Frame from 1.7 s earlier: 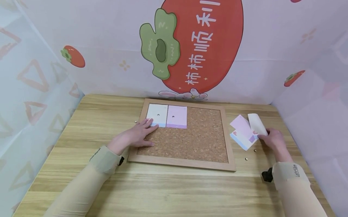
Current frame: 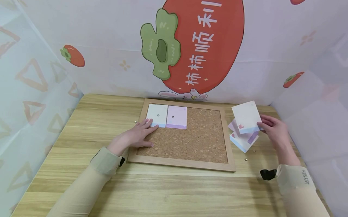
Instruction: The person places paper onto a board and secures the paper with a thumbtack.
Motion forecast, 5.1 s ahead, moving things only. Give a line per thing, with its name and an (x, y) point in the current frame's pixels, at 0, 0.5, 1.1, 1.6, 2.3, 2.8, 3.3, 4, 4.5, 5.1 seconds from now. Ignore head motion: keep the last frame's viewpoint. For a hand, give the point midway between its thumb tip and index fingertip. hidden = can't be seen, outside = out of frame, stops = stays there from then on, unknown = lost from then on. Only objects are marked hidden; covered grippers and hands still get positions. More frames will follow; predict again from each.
white note paper with blue strip: (247, 118) (227, 116) (212, 116) (205, 119) (201, 121) (199, 120) stops
right hand: (256, 119) (236, 116) (220, 115) (211, 120) (205, 126) (202, 126) (200, 127) (195, 131) stops

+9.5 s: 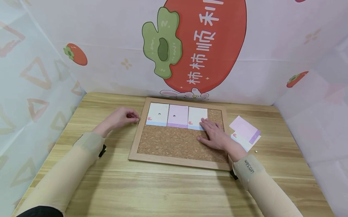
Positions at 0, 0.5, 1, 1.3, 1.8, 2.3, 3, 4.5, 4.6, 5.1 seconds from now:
metal thumbtack: (139, 119) (140, 119) (142, 118) (142, 118) (144, 117) (151, 116) (162, 116) (187, 121) (189, 121) (194, 121)
left hand: (135, 120) (136, 119) (138, 119) (138, 120) (140, 118) (149, 116) (159, 116) (185, 121) (186, 121) (191, 120)

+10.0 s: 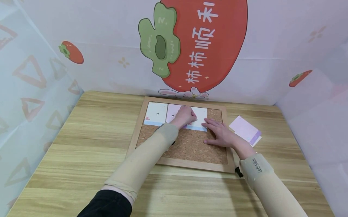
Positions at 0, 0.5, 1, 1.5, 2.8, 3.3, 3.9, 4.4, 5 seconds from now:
left hand: (194, 119) (194, 120) (194, 120) (194, 120) (193, 116) (175, 124) (152, 130) stops

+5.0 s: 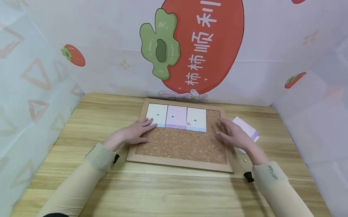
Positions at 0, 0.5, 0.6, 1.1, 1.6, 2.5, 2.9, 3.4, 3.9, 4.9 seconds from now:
pink note paper with purple strip: (244, 129) (244, 129) (244, 129) (242, 129) (242, 129) (241, 128) (241, 125) (246, 126) (242, 123) (226, 129)
right hand: (216, 126) (240, 125) (243, 126) (246, 128) (246, 128) (244, 127) (244, 127) (249, 123) (249, 119) (233, 122)

